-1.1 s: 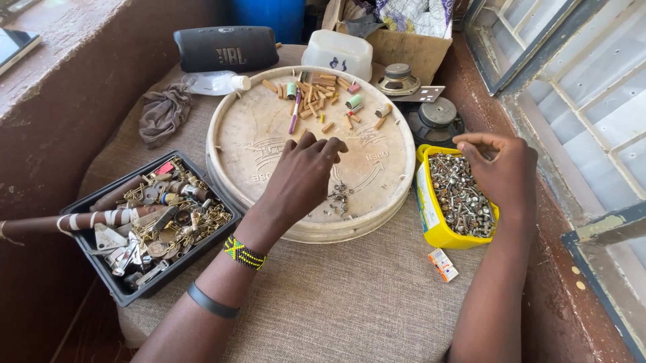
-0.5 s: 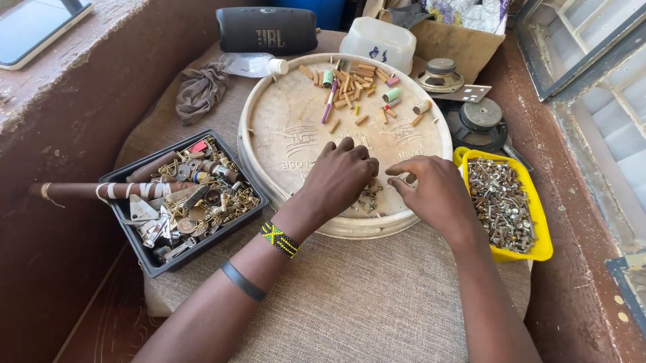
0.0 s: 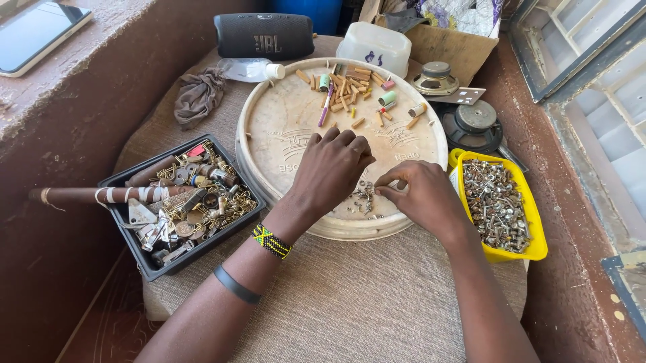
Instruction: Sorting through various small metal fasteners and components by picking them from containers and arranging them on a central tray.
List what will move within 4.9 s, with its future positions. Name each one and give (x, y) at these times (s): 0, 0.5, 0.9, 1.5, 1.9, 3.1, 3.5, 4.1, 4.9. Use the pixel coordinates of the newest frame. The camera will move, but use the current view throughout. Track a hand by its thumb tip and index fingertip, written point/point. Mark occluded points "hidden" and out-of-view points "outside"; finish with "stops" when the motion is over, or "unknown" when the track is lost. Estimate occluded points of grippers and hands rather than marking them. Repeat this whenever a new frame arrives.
left hand: (371, 161)/(363, 155) (384, 153)/(376, 153) (385, 139)/(383, 155) (370, 157)/(355, 168) (327, 149)/(335, 148) (358, 181)/(353, 178) (362, 164)/(356, 161) (374, 167)/(373, 166) (372, 149)/(365, 144)
right hand: (379, 193)/(375, 185) (385, 163)/(393, 154) (408, 158)/(405, 146) (510, 197)/(506, 179) (501, 163)/(498, 153) (369, 188)/(369, 182) (370, 174)/(374, 172) (512, 162)/(511, 155) (386, 158)/(379, 146)

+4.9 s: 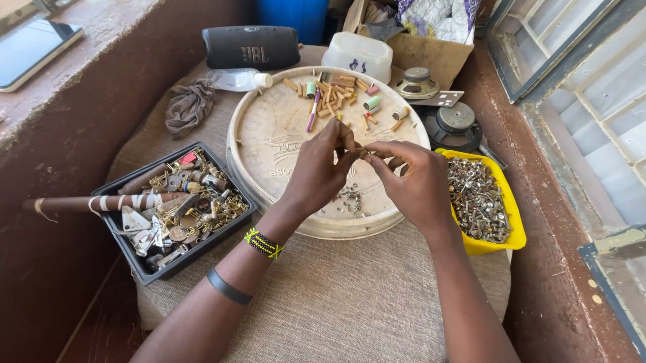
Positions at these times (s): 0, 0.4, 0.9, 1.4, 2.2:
short wooden dowel: hidden hidden (299, 194) (307, 202) (321, 215)
left hand: (359, 152)/(351, 147) (335, 129)/(337, 130) (319, 140)/(323, 142) (304, 174)/(299, 163) (301, 104)/(295, 124)
right hand: (372, 159)/(364, 148) (460, 134)/(459, 129) (509, 147)/(509, 124) (428, 155)/(415, 143) (325, 217)/(315, 212)

